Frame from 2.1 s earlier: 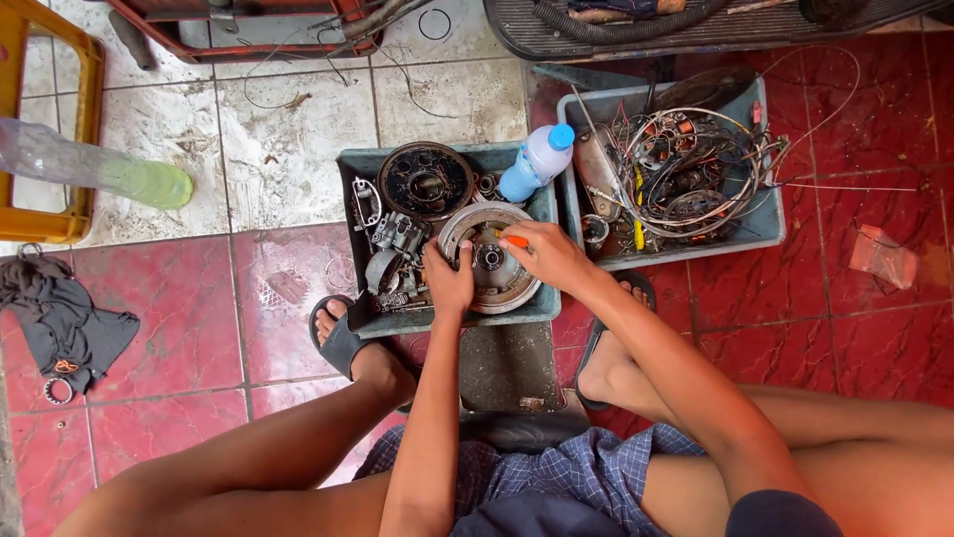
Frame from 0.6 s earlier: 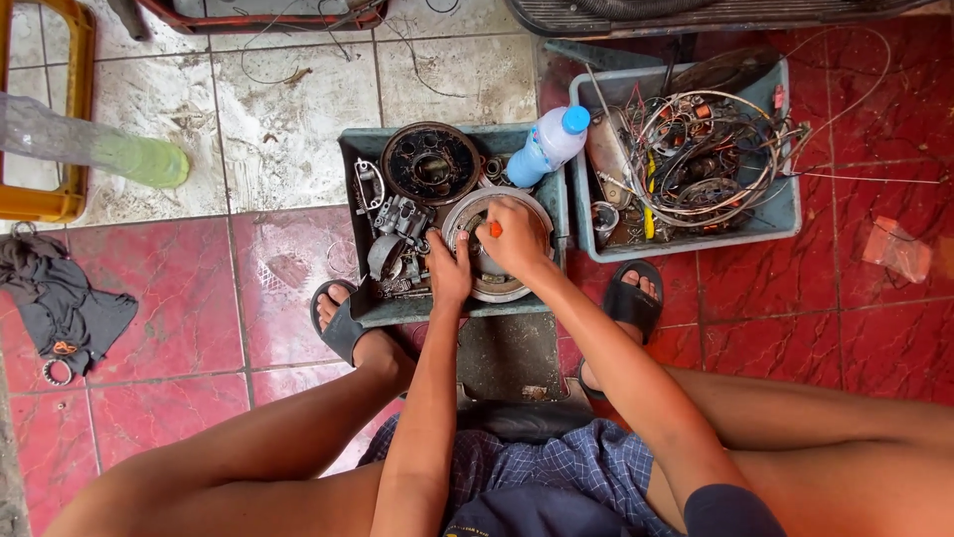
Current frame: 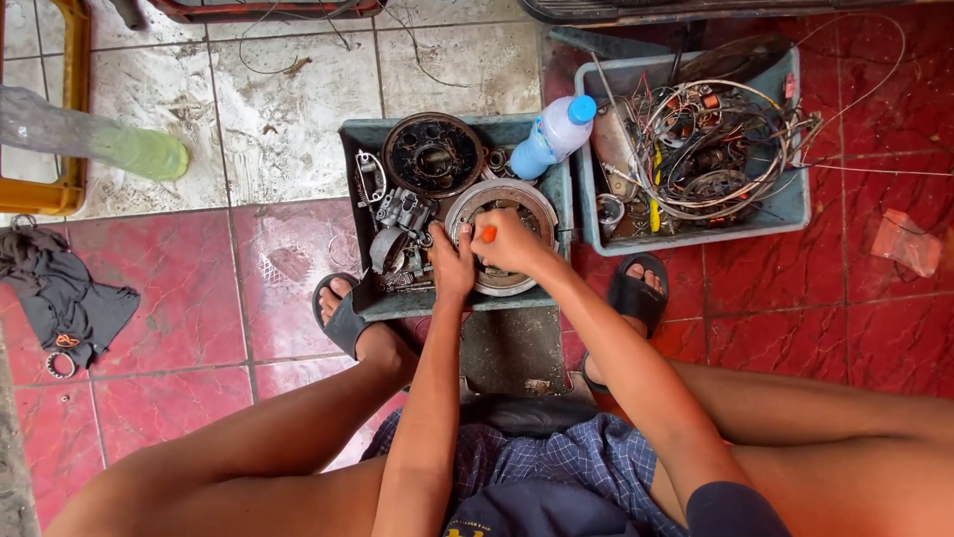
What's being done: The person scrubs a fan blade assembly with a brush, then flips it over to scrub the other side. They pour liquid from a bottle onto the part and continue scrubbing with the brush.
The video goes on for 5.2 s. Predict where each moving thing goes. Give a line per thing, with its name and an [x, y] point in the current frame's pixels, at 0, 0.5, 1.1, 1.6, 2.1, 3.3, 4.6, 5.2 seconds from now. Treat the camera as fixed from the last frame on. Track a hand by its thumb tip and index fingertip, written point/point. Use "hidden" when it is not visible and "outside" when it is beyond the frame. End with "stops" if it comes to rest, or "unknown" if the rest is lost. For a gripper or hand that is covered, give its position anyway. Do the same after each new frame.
orange-handled brush: [487, 234] [497, 254] [518, 241] [506, 242] [534, 242] [530, 228] [528, 229] [548, 213]
right hand: [473, 248]/[478, 249] [494, 265]/[502, 266] [515, 235]/[519, 236] [489, 247]/[497, 248] [518, 249]/[526, 251] [526, 232]/[527, 241] [525, 233]/[531, 241] [535, 212]/[531, 218]

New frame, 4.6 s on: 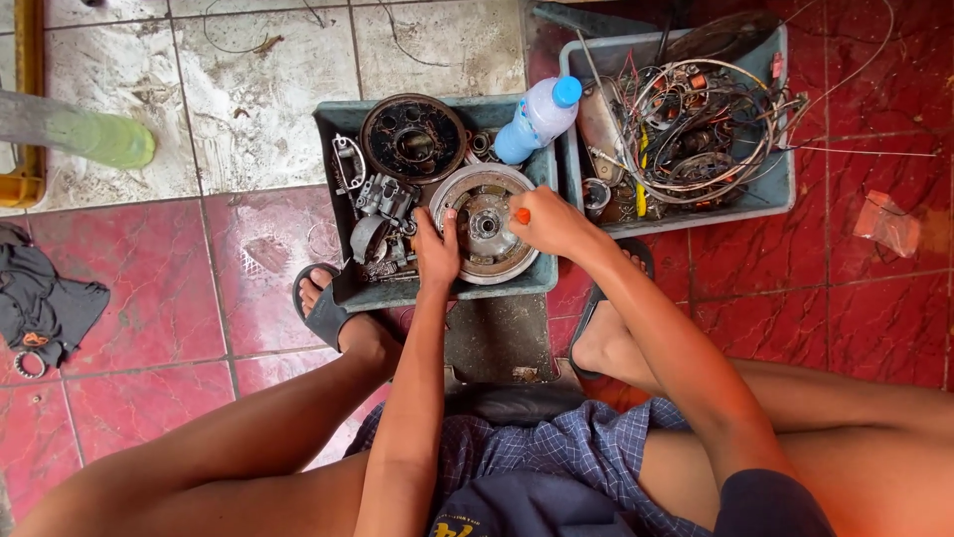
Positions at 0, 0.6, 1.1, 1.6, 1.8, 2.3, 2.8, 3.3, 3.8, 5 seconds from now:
orange-handled brush: [520, 216] [541, 199] [516, 202] [489, 225] [496, 210] [482, 231] [480, 201] [465, 240] [476, 238] [515, 236]
left hand: [452, 211]/[435, 213] [449, 211]/[434, 213] [434, 211]/[437, 211] [435, 212]/[447, 212] [435, 212]/[447, 213] [434, 213]/[441, 220] [428, 214]/[434, 219] stops
right hand: [517, 220]/[523, 228] [527, 199]/[523, 205] [504, 193]/[501, 195] [479, 214]/[477, 215] [480, 212]/[477, 208] [474, 235]/[468, 228] [467, 209]/[461, 204] [461, 243]/[462, 252] [465, 240]/[464, 245] [510, 254]/[520, 257]

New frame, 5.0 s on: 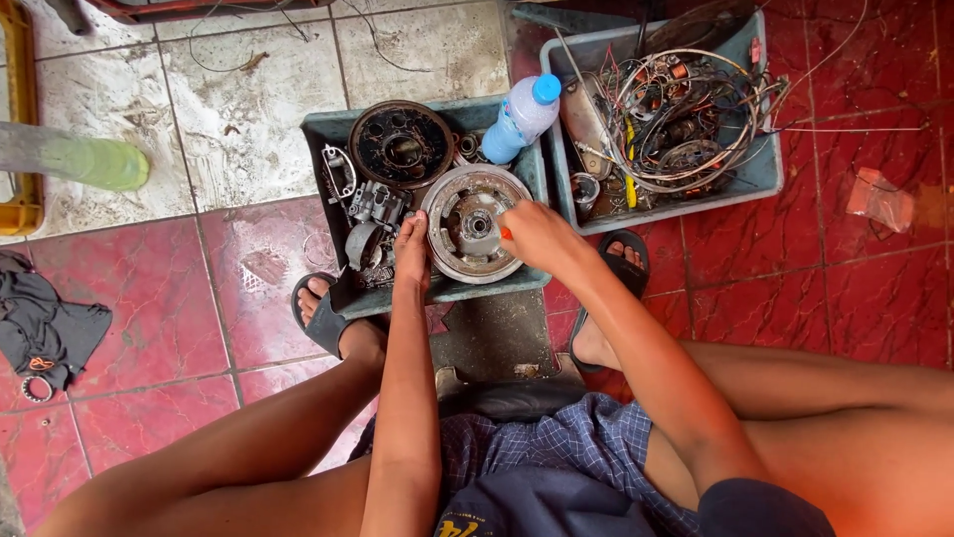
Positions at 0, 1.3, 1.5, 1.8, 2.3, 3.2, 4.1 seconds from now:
orange-handled brush: [505, 233] [533, 252] [537, 242] [537, 255] [546, 258] [540, 231] [498, 189]
right hand: [501, 251]/[512, 253] [528, 253]/[518, 254] [529, 240]/[522, 236] [529, 249]/[520, 251] [535, 248]/[529, 251] [524, 240]/[522, 237] [490, 185]/[482, 182]

